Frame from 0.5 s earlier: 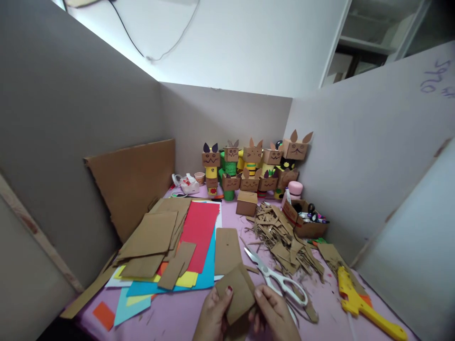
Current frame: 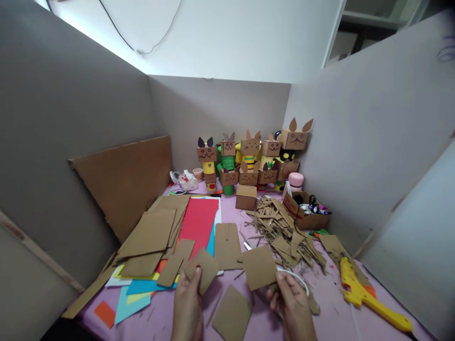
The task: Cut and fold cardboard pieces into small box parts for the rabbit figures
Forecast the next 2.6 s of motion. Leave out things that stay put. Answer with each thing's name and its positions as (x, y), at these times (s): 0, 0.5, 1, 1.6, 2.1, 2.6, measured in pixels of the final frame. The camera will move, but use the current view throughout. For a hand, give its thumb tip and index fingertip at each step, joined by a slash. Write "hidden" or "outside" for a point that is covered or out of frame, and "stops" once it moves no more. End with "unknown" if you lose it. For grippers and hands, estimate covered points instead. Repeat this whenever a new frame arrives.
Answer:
white-handled scissors: (277, 268) (277, 268) (277, 268) (277, 268) (277, 268) (266, 268)
brown cardboard square: (258, 267) (251, 276) (222, 270) (210, 270) (230, 291) (224, 287)
small brown cardboard square: (202, 270) (197, 277) (192, 285) stops
larger brown cardboard piece: (232, 314) (232, 314) (232, 314) (238, 322) (235, 340) (235, 340)
right hand: (274, 273)/(270, 282) (270, 278)/(266, 291) (252, 301)/(249, 301) (243, 314)/(248, 315) (256, 289)/(256, 304) (285, 292)/(275, 267)

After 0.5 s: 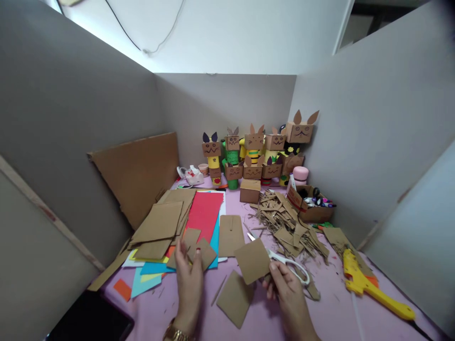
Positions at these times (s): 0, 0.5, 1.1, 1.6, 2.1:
brown cardboard square: (252, 260) (225, 254) (213, 253) (232, 273) (226, 269)
larger brown cardboard piece: (235, 297) (235, 297) (239, 299) (236, 314) (236, 314)
right hand: (269, 262)/(266, 274) (253, 282)/(250, 283) (244, 293)/(248, 295) (257, 271)/(256, 285) (285, 277)/(276, 256)

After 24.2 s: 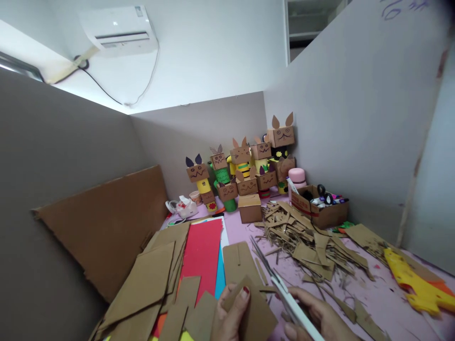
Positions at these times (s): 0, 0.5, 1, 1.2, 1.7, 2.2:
brown cardboard square: (250, 311) (272, 308) (268, 304) (269, 302) (268, 296) (268, 291)
left hand: (248, 286)/(242, 297) (245, 288)/(266, 283) (250, 286)/(259, 279) (249, 285)/(256, 277) (253, 287)/(257, 282) (275, 306)/(264, 293)

